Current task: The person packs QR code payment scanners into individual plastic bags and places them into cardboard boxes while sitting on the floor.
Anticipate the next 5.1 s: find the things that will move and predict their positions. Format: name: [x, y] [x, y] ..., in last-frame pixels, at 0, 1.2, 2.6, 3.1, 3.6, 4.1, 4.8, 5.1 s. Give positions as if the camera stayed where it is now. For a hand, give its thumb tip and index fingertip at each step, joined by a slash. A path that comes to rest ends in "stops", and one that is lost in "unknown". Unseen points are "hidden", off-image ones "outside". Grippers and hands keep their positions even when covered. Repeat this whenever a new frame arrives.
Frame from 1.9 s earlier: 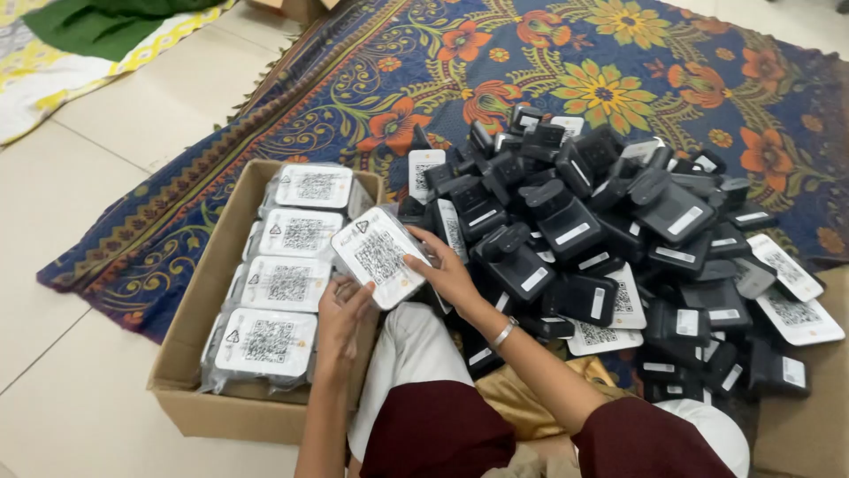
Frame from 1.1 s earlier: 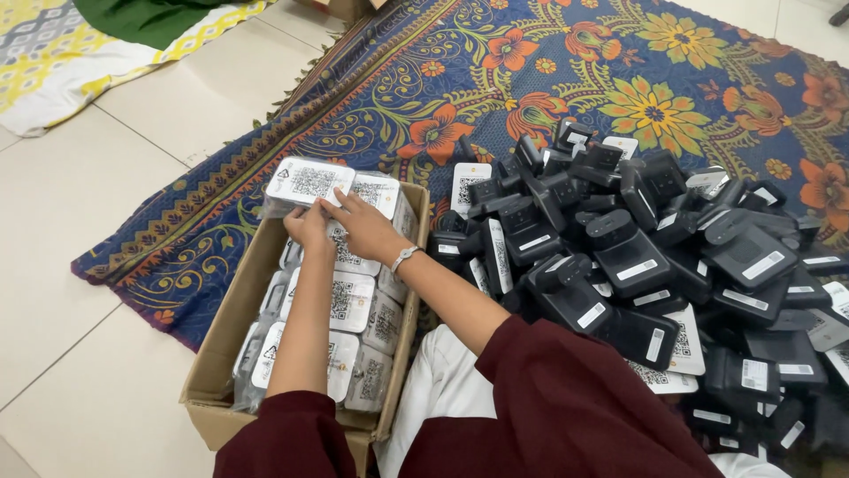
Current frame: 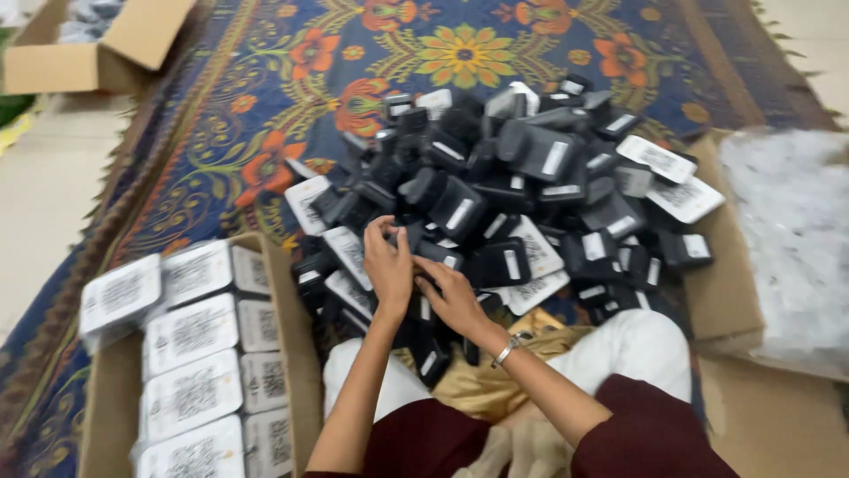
clear plastic bag: hidden outside [842, 350] [650, 280] [582, 312] [568, 308] [545, 300] [560, 308]
left hand: [399, 230]/[386, 218] outside [725, 313]/[708, 311] [579, 279]/[578, 279] [532, 276]/[538, 288] [523, 281]/[511, 263] [469, 246]/[466, 248] [477, 254]/[471, 253]
right hand: [417, 280]/[412, 256] outside [792, 359]/[799, 353] [660, 351]/[647, 321] [643, 317]/[629, 318] [646, 304]/[620, 301] [646, 315]/[615, 285] [667, 316]/[641, 280]

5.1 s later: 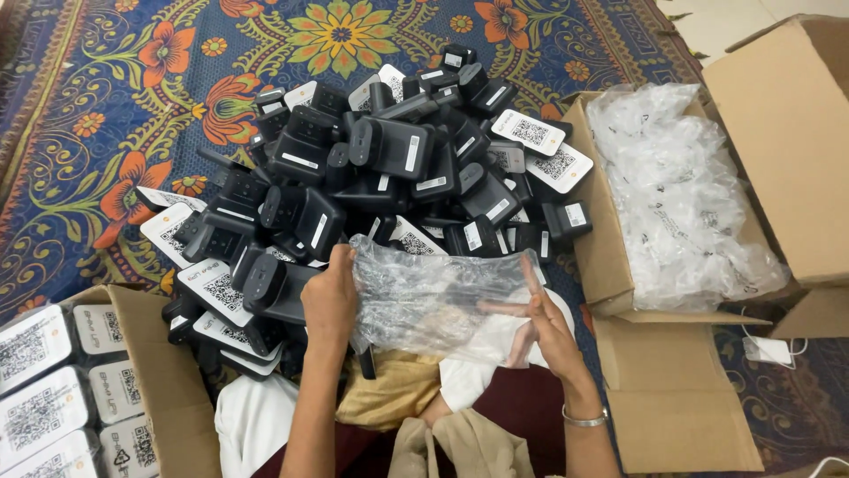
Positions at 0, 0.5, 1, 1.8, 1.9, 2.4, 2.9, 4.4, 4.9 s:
clear plastic bag: [442, 300] [469, 274] [459, 298] [427, 299] [429, 297] [438, 295] [439, 286] [467, 299] [456, 269]
black and white QR payment scanner: hidden hidden hidden hidden [511, 249] [499, 261] [549, 271] [520, 322] [512, 302]
left hand: [351, 254]/[347, 253] [389, 261]/[381, 255] [434, 277]/[413, 261] [451, 290]/[441, 291] [451, 289]/[445, 291] [404, 262]/[411, 254] [378, 252]/[381, 238] [476, 265]/[493, 254] [529, 314]/[555, 300]
right hand: [540, 296]/[523, 258] [563, 290]/[556, 249] [526, 309]/[513, 259] [492, 264]/[504, 244] [480, 273]/[499, 235] [490, 277]/[494, 245] [542, 286]/[550, 275] [551, 319]/[543, 310] [552, 313]/[542, 305]

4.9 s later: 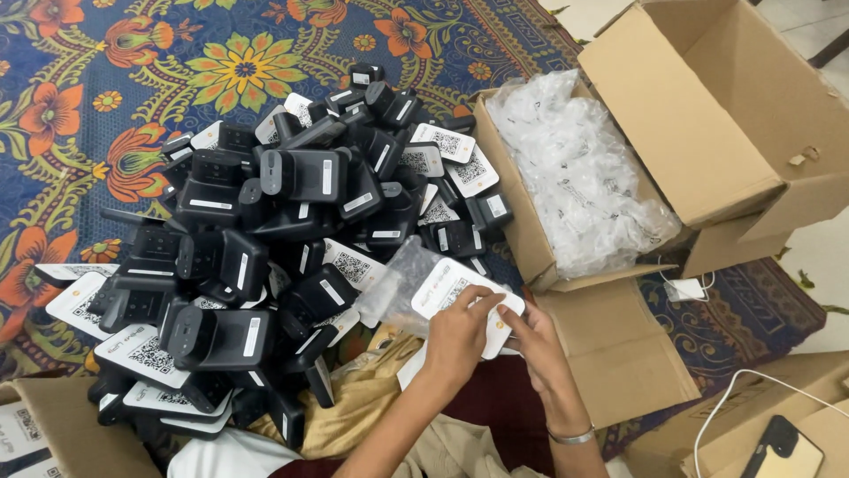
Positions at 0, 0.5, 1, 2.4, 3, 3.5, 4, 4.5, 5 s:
clear plastic bag: [405, 284] [478, 311] [503, 304] [532, 288] [507, 302] [498, 316] [497, 317] [392, 287] [181, 382]
black and white QR payment scanner: [464, 305] [473, 316] [498, 323] [530, 320] [506, 329] [499, 330] [502, 325] [390, 291] [182, 383]
left hand: [481, 315]/[501, 296] [530, 306]/[545, 283] [462, 291]/[497, 265] [474, 257]/[459, 262] [478, 254]/[480, 264] [476, 278]/[481, 280] [525, 327]/[514, 295] [366, 297]/[375, 293] [214, 394]/[200, 386]
right hand: [503, 309]/[493, 304] [503, 307]/[508, 291] [495, 294]/[489, 291] [551, 283]/[561, 224] [509, 288]/[499, 287] [485, 299]/[486, 291] [484, 285]/[486, 290] [451, 301]/[441, 291] [239, 383]/[236, 343]

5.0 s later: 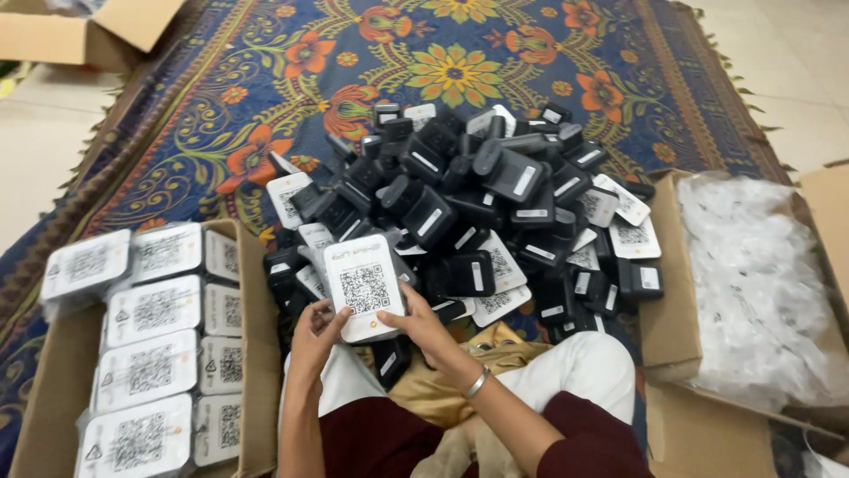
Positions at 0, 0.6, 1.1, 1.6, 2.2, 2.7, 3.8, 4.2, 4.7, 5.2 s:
clear plastic bag: [363, 285] [160, 327] [43, 319] [65, 322] [72, 310] hidden hidden hidden hidden hidden
black and white QR payment scanner: [363, 287] [161, 325] [47, 312] [67, 317] [74, 305] hidden hidden hidden hidden hidden
clear plastic bag: hidden hidden hidden hidden hidden hidden [560, 287] [498, 276] [490, 291] [506, 287]
left hand: [348, 312]/[335, 302] [214, 336]/[199, 332] [100, 315]/[91, 322] [118, 320]/[104, 344] [422, 252]/[416, 243] [634, 295]/[629, 284] [526, 252]/[532, 255] [463, 242]/[473, 242] [434, 247]/[446, 249] [458, 255]/[453, 248]
right hand: [377, 312]/[381, 281] [239, 326]/[242, 265] [155, 366]/[117, 318] [171, 368]/[143, 325] [438, 272]/[441, 250] [659, 318]/[675, 310] [615, 306]/[615, 305] [593, 292]/[596, 284] [576, 288]/[570, 293] [580, 300]/[566, 293]

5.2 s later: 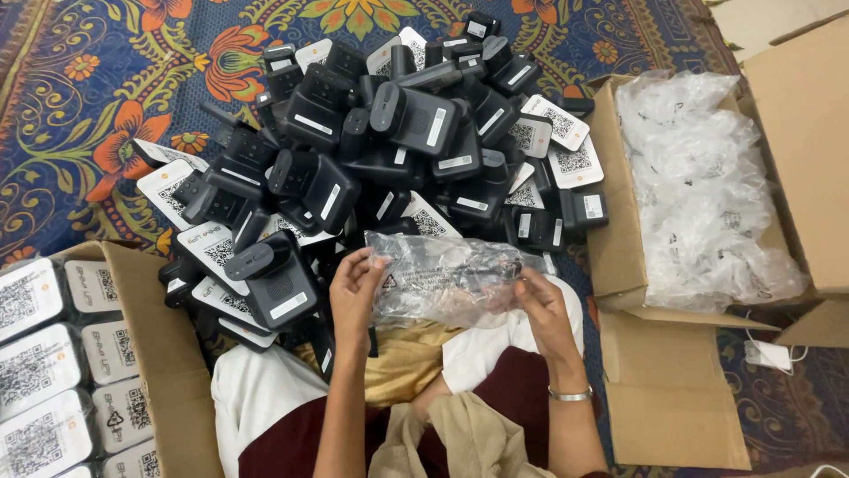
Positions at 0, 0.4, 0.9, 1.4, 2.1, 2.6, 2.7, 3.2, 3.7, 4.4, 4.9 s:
clear plastic bag: [443, 279] [445, 279] [447, 276] [408, 292] [413, 304] [412, 303] [414, 302] [408, 302] [408, 302] [436, 264] [468, 286]
black and white QR payment scanner: hidden hidden hidden hidden hidden [509, 237] [516, 239] [505, 267] [437, 282] [551, 296] [523, 303]
left hand: [376, 261]/[372, 250] [358, 257]/[358, 246] [374, 260]/[360, 237] [501, 310]/[469, 279] [420, 270]/[418, 271] [424, 276]/[438, 268] [425, 277]/[437, 265] [412, 244]/[444, 253] [371, 254]/[395, 232] [449, 253]/[447, 239] [478, 264]/[498, 246]
right hand: [522, 284]/[508, 276] [523, 282]/[513, 245] [538, 282]/[527, 245] [518, 321]/[483, 272] [513, 252]/[520, 246] [483, 254]/[501, 249] [493, 250]/[511, 247] [493, 313]/[521, 288] [473, 275]/[474, 247] [610, 279]/[580, 268] [578, 276]/[552, 269]

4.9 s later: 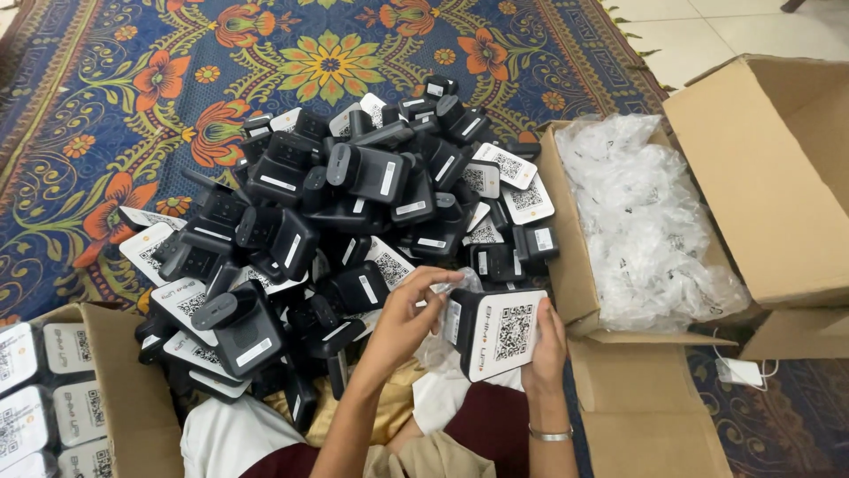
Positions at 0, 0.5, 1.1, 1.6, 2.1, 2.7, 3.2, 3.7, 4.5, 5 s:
clear plastic bag: [442, 319] [406, 288] [443, 281] [502, 308] [528, 342] [532, 316] [540, 315] [536, 312] [530, 339] [516, 343]
black and white QR payment scanner: [499, 332] [484, 316] [467, 293] [490, 317] [526, 354] [523, 352] [527, 350] [524, 350] [524, 355] [517, 361]
left hand: [445, 296]/[462, 278] [454, 314]/[466, 285] [512, 335]/[528, 309] [549, 329]/[562, 292] [562, 308]/[562, 281] [508, 284]/[520, 275] [498, 264]/[493, 251] [504, 254]/[503, 252] [538, 315]/[553, 304] [517, 275]/[521, 272]
right hand: [547, 302]/[523, 297] [531, 304]/[512, 302] [512, 324]/[509, 301] [537, 316]/[530, 309] [545, 315]/[529, 305] [615, 314]/[570, 305] [623, 304]/[630, 298] [589, 312]/[585, 291] [549, 301]/[541, 295] [529, 328]/[519, 322]

